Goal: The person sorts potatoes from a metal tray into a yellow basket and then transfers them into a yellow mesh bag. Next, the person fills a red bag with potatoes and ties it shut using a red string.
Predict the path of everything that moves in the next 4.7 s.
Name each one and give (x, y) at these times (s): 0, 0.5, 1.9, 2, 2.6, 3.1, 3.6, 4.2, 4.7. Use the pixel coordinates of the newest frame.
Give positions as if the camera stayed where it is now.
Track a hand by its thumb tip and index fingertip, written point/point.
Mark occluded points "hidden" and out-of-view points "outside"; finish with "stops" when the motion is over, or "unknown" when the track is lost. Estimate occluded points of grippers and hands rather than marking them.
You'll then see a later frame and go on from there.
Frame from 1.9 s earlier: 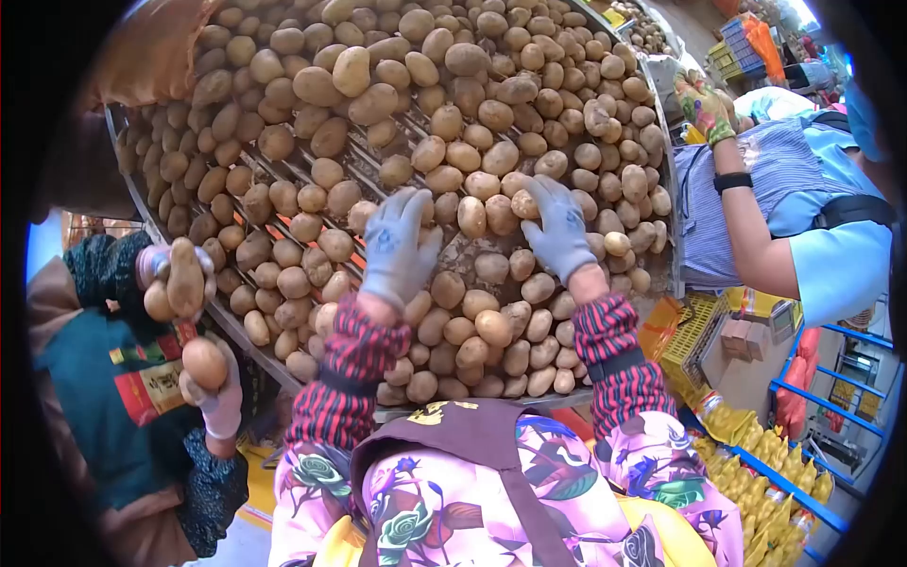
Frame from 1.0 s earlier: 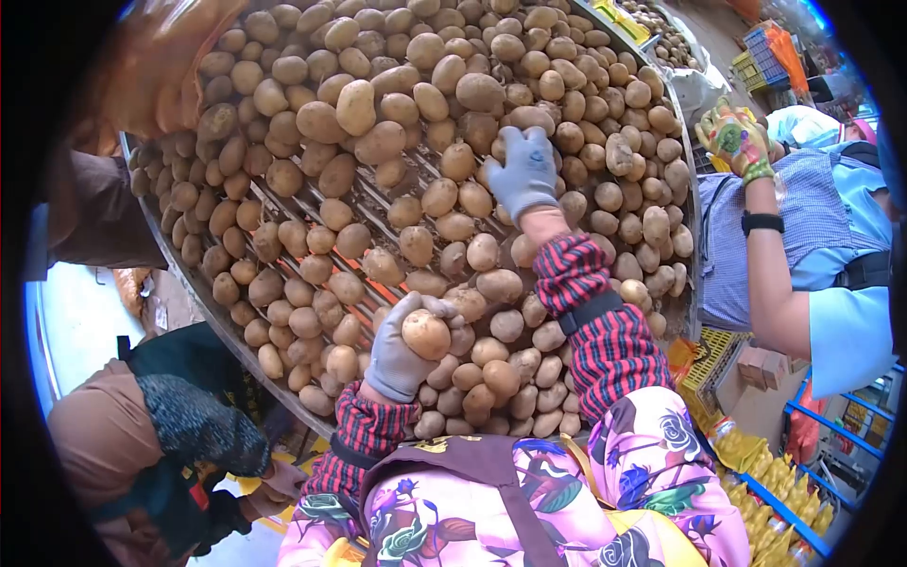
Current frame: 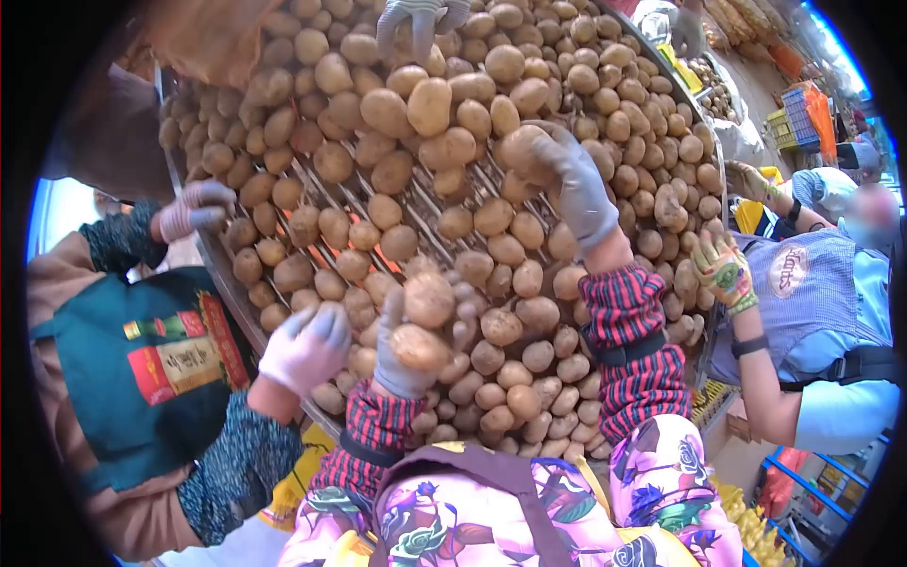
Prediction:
pale oval potato: (419, 347) (419, 347) (408, 423) (400, 432) (393, 432) (351, 449) (350, 486) (323, 478) hidden
round potato: (428, 299) (415, 297) (405, 381) (397, 388) (383, 390) (337, 416) (332, 466) (307, 468) hidden
knobbly brown potato: (527, 153) (471, 292) (451, 392) (442, 398) (429, 395) (393, 407) (370, 447) (325, 448) hidden
large oblong potato: hidden hidden hidden hidden (438, 175) (389, 231) (421, 379) (368, 467) (392, 498)
smooth oval potato: hidden hidden hidden hidden hidden hidden (398, 381) (357, 465) (371, 492)
left hand: (392, 286)/(453, 273) (353, 265)/(357, 246) (354, 174)/(377, 156) (343, 183)/(361, 167) (352, 165)/(354, 161) (315, 401)/(339, 391) (316, 462)/(335, 447) (298, 472)/(305, 454) (341, 467)/(357, 448)
right hand: (538, 138)/(525, 131) (439, 172)/(436, 158) (455, 177)/(459, 140) (461, 200)/(465, 166) (431, 195)/(442, 164) (378, 260)/(389, 222) (429, 392)/(400, 351) (370, 485)/(359, 443) (395, 524)/(375, 466)

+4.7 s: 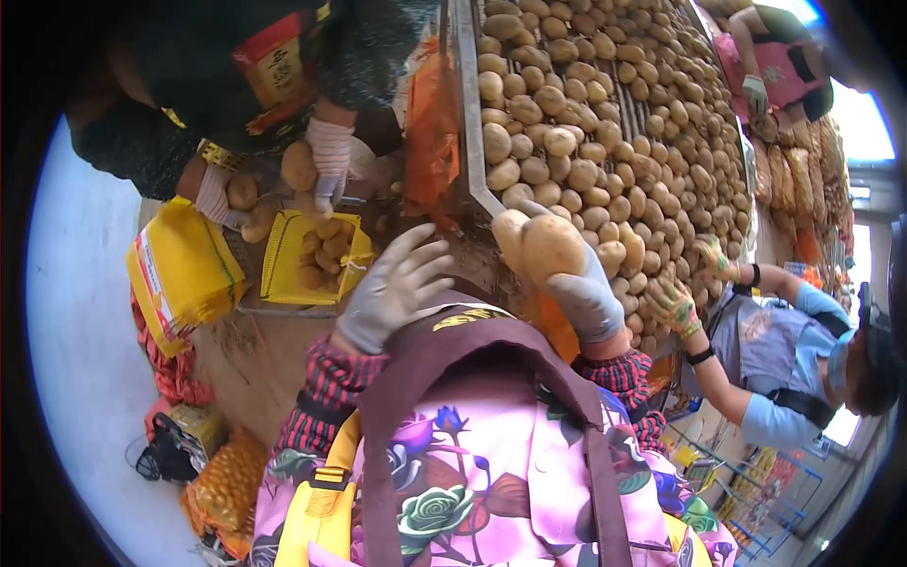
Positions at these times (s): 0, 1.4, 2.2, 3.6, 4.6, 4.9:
yellow mesh bag: (315, 258) (315, 258) (315, 258) (315, 258) (295, 255) (302, 250)
large oblong potato: (553, 249) (380, 338) hidden hidden hidden hidden
smooth oval potato: (512, 238) (428, 295) (385, 327) hidden hidden hidden
left hand: (392, 241)/(426, 231) (381, 284)/(433, 295) (342, 293)/(380, 292) (284, 298)/(277, 278) (293, 273)/(298, 259) (296, 265)/(301, 254)
right hand: (556, 283)/(532, 210) (434, 327)/(435, 262) (368, 343)/(400, 303) (417, 262)/(415, 257) (289, 350)/(293, 338) (303, 374)/(300, 362)

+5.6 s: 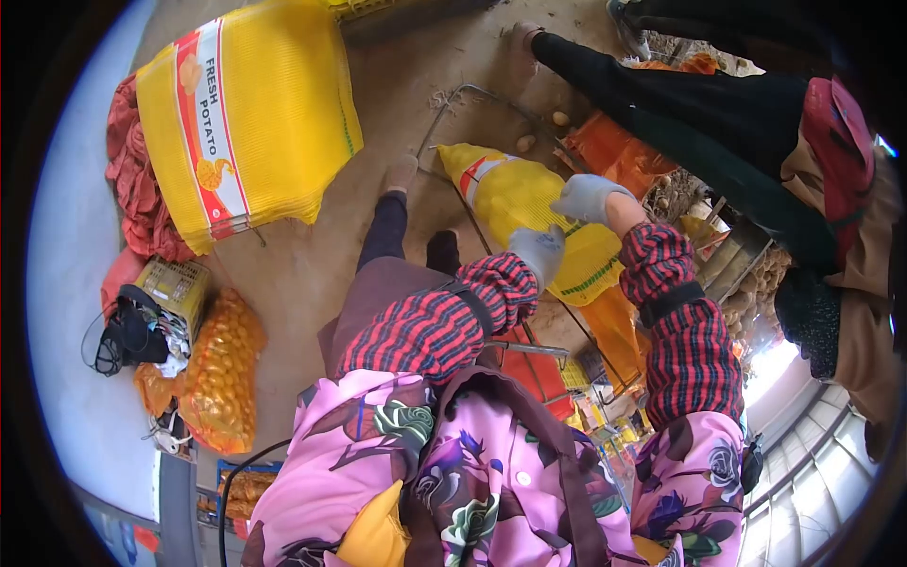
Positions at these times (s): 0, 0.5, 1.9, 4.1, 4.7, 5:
yellow mesh bag: (531, 215) (552, 223) (530, 177) (506, 441) (571, 439) (587, 431)
left hand: (553, 245)/(548, 231) (528, 252)/(527, 243) (525, 150)/(538, 140) (535, 469)/(532, 470) (593, 451)/(589, 453) (613, 446)/(611, 450)
right hand: (555, 208)/(572, 213) (697, 218)/(706, 213) (580, 211)/(575, 203) (474, 457)/(472, 455) (560, 471)/(558, 470) (577, 458)/(576, 458)

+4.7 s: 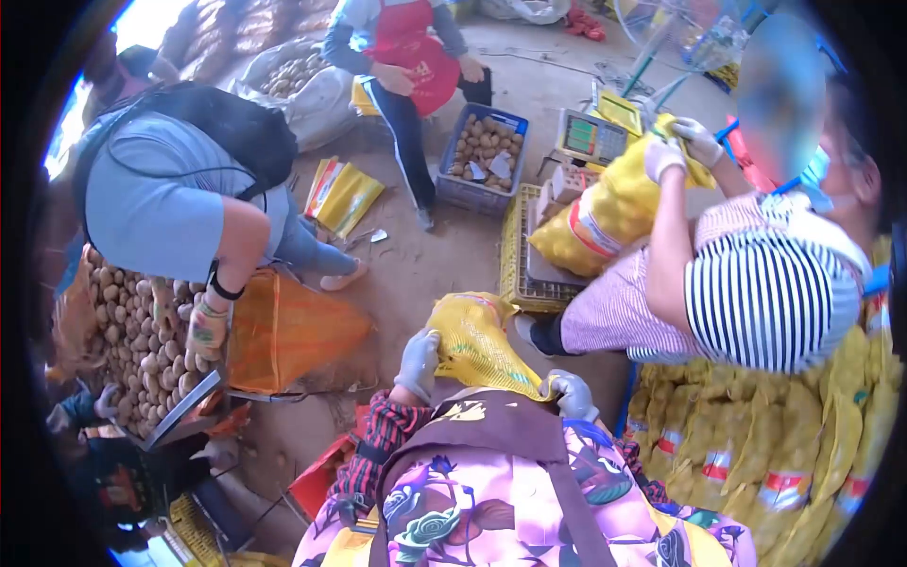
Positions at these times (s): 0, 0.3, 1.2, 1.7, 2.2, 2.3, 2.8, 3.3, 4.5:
yellow mesh bag: (479, 344) (469, 292) (488, 211) (498, 203) stops
left hand: (433, 335)/(440, 346) (440, 232)/(448, 236) (474, 152)/(474, 152) (453, 166)/(457, 169) (396, 281)/(401, 280) (406, 339)/(410, 334) (507, 519)/(503, 514) outside outside
right hand: (544, 389)/(544, 394) (541, 300)/(536, 308) (526, 190)/(520, 189) (537, 178)/(535, 179) (438, 204)/(441, 208) (417, 240)/(420, 242) (464, 471)/(462, 462) (394, 517)/(391, 508) outside/(337, 559)

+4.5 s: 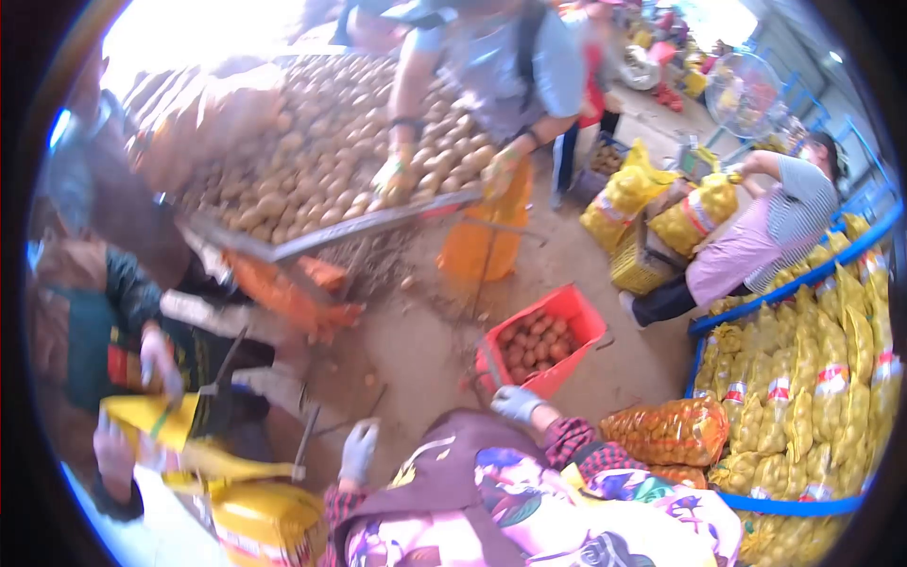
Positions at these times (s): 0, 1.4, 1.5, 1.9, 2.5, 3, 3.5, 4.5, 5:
large tan potato: hidden (266, 196) (267, 201) (252, 215) (269, 214) (251, 239) (261, 216) (260, 217) (244, 172)
round tan potato: hidden hidden hidden (253, 188) (270, 196) (247, 227) (257, 206) (253, 204) (241, 162)
oval tan potato: hidden (248, 226) (248, 226) (248, 226) (248, 226) (266, 211) (291, 211) (287, 211) (270, 180)
rough dirty potato: hidden hidden hidden hidden hidden (267, 168) (263, 171) (324, 163) (318, 137)
left hand: (377, 429)/(378, 421) (281, 183)/(251, 200) (279, 190)/(256, 207) (235, 219)/(248, 209) (251, 211)/(270, 196) (229, 239)/(251, 217) (242, 214)/(265, 194) (238, 214)/(253, 197) (232, 171)/(247, 154)
right hand: (493, 405)/(494, 401) (379, 200)/(380, 201) (370, 193)/(371, 195) (264, 195)/(247, 188) (253, 163)/(255, 170) (259, 196)/(252, 191) (272, 171)/(262, 161) (326, 149)/(318, 159) (312, 131)/(308, 137)

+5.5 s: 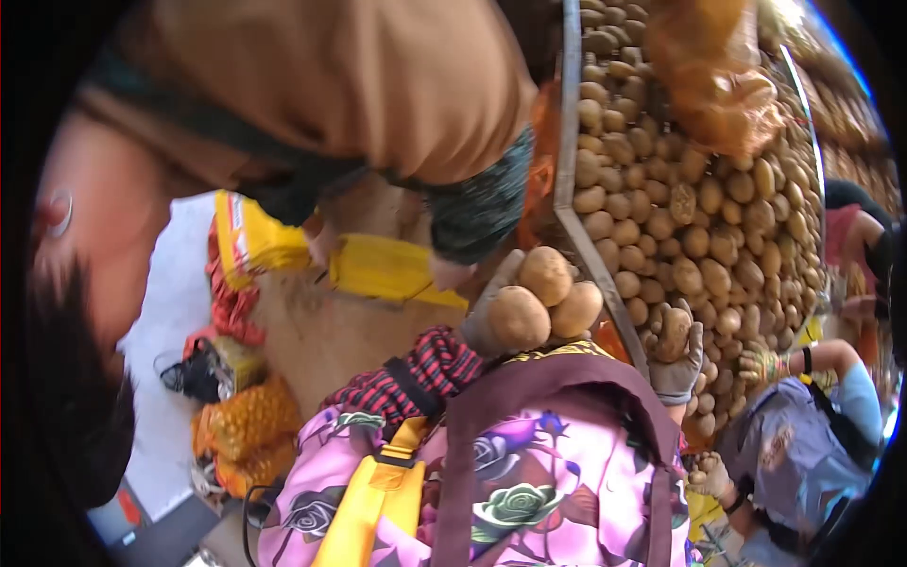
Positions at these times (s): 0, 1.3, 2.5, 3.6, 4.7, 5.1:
large tan potato: (517, 318) (405, 309) hidden hidden hidden hidden
round tan potato: (544, 275) (419, 265) hidden hidden hidden hidden
oval tan potato: (575, 309) (456, 284) hidden hidden hidden hidden
rough dirty potato: (672, 333) (568, 292) hidden hidden hidden hidden
speckled oval potato: hidden hidden hidden (665, 277) (636, 241) (425, 292)
pale oblong potato: hidden hidden hidden (694, 257) (659, 206) (429, 247)
long speckled potato: hidden hidden hidden (722, 244) (671, 248) (459, 269)
brown oblong potato: hidden hidden hidden hidden (718, 255) (528, 230)
left hand: (520, 254)/(564, 271) (376, 252)/(429, 250) (603, 244)/(615, 264) (684, 228)/(702, 259) (643, 189)/(679, 212) (416, 244)/(452, 247)
right hand: (699, 327)/(681, 301) (584, 278)/(568, 258) (670, 291)/(697, 271) (716, 254)/(735, 232) (744, 254)/(715, 233) (553, 207)/(526, 211)

